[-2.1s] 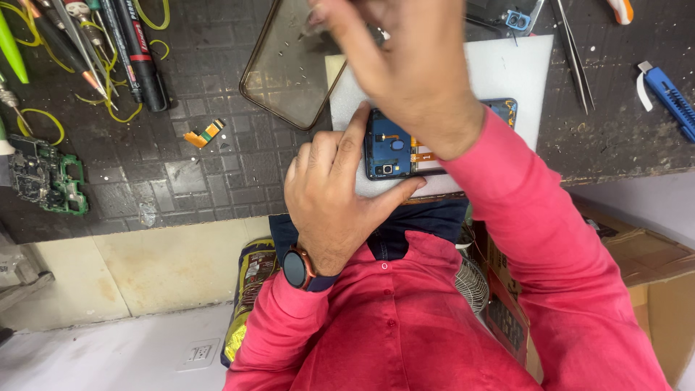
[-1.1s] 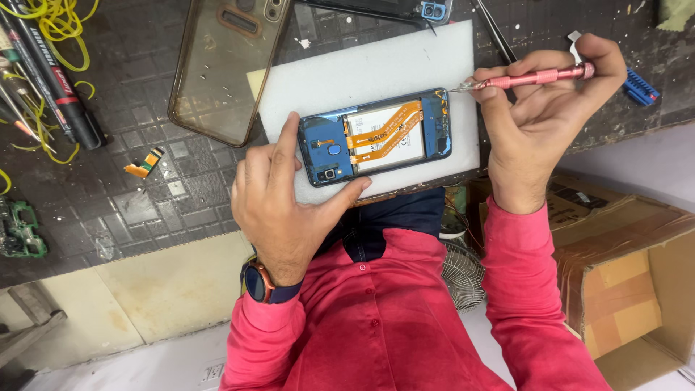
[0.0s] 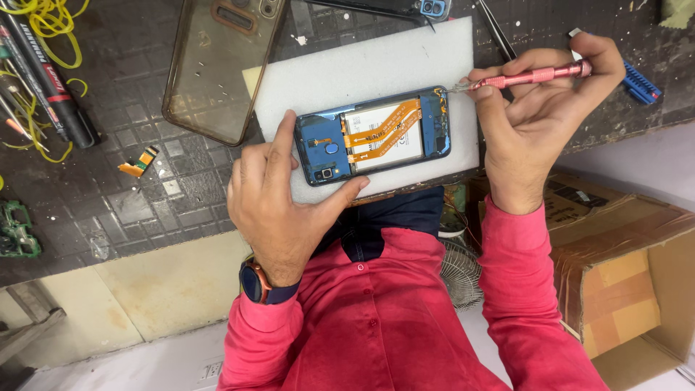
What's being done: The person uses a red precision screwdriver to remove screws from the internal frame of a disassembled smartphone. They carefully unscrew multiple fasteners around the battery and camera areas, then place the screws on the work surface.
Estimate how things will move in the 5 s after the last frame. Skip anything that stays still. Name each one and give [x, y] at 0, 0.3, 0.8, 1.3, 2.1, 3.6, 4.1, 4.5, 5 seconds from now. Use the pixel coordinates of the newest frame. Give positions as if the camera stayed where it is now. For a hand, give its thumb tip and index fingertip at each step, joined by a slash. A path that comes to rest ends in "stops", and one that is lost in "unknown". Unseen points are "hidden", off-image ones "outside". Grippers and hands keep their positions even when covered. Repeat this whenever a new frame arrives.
red precision screwdriver: [523, 77] [522, 81] [525, 90] [516, 101] [501, 79] [490, 103] [469, 84] [493, 77] [472, 78]
right hand: [483, 83]/[573, 50] [484, 86]/[574, 54] [482, 88]/[576, 76] [477, 88]/[570, 88] [469, 89]/[531, 41] [455, 93]/[529, 83] [465, 75]/[471, 53] [483, 84]/[519, 63] [472, 83]/[501, 62]

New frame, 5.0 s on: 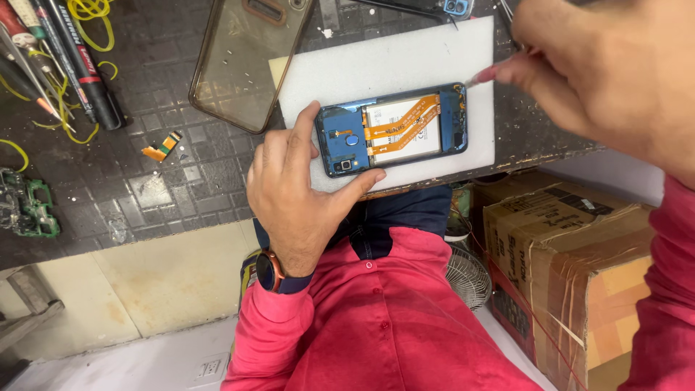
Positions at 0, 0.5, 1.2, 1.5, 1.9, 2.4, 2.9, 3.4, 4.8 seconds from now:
red precision screwdriver: [500, 71] [508, 64] [483, 74] [501, 62] [478, 77] [502, 67] [502, 70] [505, 65] [493, 79]
right hand: [499, 76]/[529, 55] [508, 73]/[528, 57] [492, 77]/[533, 59] [505, 67]/[516, 47] [482, 73]/[539, 66] [509, 76]/[520, 56] [506, 81]/[539, 68] [516, 70]/[526, 59] [518, 76]/[494, 70]

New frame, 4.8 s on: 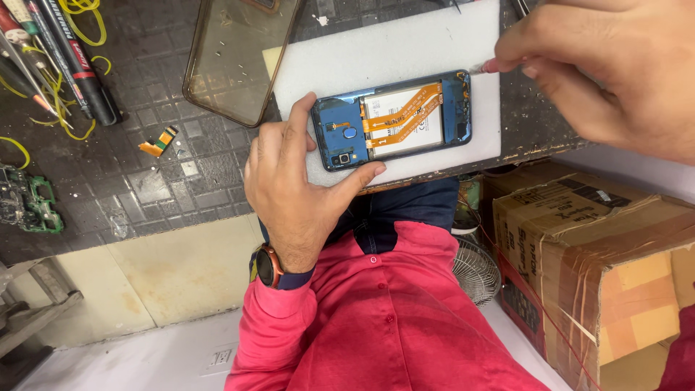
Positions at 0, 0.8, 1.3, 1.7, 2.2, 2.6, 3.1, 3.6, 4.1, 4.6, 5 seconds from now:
red precision screwdriver: [500, 65] [516, 57] [586, 34] [518, 52] [462, 51] [460, 55] [493, 40] [488, 20] [470, 59] [518, 79] [576, 213]
left hand: [382, 163]/[311, 96] [380, 164]/[309, 97] [382, 163]/[311, 94] [378, 164]/[309, 96] [379, 164]/[310, 95] [378, 164]/[309, 97] [378, 164]/[308, 94] [370, 163]/[298, 117] [456, 114]/[453, 86] [436, 172]/[422, 158] [430, 263]/[425, 230]
right hand: [526, 61]/[500, 55] [505, 61]/[512, 44] [547, 74]/[550, 57] [501, 76]/[517, 63] [471, 65]/[488, 55] [466, 67]/[490, 52] [483, 61]/[491, 45] [472, 43]/[484, 73] [467, 86]/[451, 94] [495, 125]/[486, 108] [556, 219]/[664, 175]

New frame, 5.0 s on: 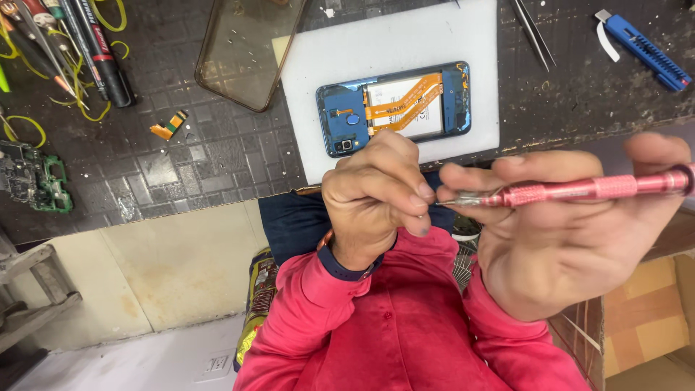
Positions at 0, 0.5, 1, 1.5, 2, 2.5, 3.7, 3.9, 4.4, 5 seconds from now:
red precision screwdriver: [565, 190] [568, 222] [569, 217] [577, 216] [547, 148] [520, 139] [503, 132] [494, 138] [490, 136] [493, 140]
left hand: [426, 238]/[422, 207] [437, 237]/[428, 209] [446, 231]/[437, 204] [461, 229]/[451, 191] [359, 108]/[354, 98] [362, 102]/[352, 91] [403, 152]/[376, 75] stops
right hand: [545, 192]/[647, 155] [513, 213]/[672, 201] [521, 214]/[646, 190] [527, 206]/[687, 191] [495, 136]/[658, 139] [473, 134]/[580, 130] [504, 136]/[541, 113] [508, 155]/[527, 133] [499, 146]/[540, 132] [498, 154]/[536, 139]

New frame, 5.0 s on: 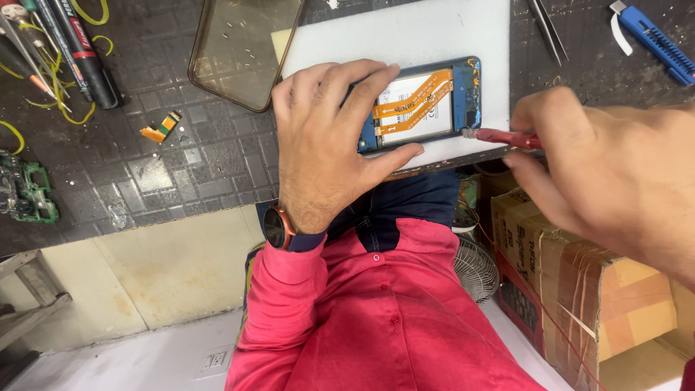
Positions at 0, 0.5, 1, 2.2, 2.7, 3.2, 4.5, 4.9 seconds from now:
red precision screwdriver: [508, 138] [508, 136] [482, 128] outside hidden hidden [556, 91] [555, 91]
left hand: [414, 150]/[391, 72] [414, 151]/[390, 72] [411, 151]/[387, 72] [405, 144]/[361, 88] [406, 143]/[357, 86] [406, 148]/[357, 85] [414, 150]/[383, 78] [412, 149]/[381, 77]
right hand: [513, 153]/[555, 137] [519, 155]/[550, 134] [506, 140]/[521, 110] outside unknown

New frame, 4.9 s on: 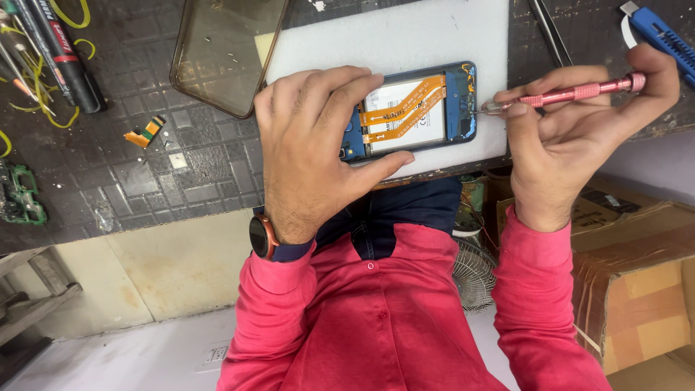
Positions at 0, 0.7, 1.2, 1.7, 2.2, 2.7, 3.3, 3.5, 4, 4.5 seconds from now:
red precision screwdriver: [563, 95] [554, 131] [543, 113] [527, 116] [538, 111] [527, 113] [536, 110] [531, 111] [523, 100] [542, 98]
left hand: [407, 156]/[373, 81] [407, 158]/[374, 81] [406, 159]/[376, 83] [404, 159]/[373, 83] [405, 160]/[374, 85] [406, 162]/[376, 85] [405, 162]/[374, 86] [404, 163]/[373, 89] [405, 161]/[372, 82] [244, 90]/[212, 80]
right hand: [519, 110]/[640, 74] [501, 109]/[600, 117] [521, 104]/[539, 92] [517, 129]/[564, 108] [544, 125]/[569, 93] [533, 134]/[561, 109] [529, 117]/[565, 81] [533, 122]/[563, 97] [505, 100]/[538, 59] [507, 96]/[550, 66]

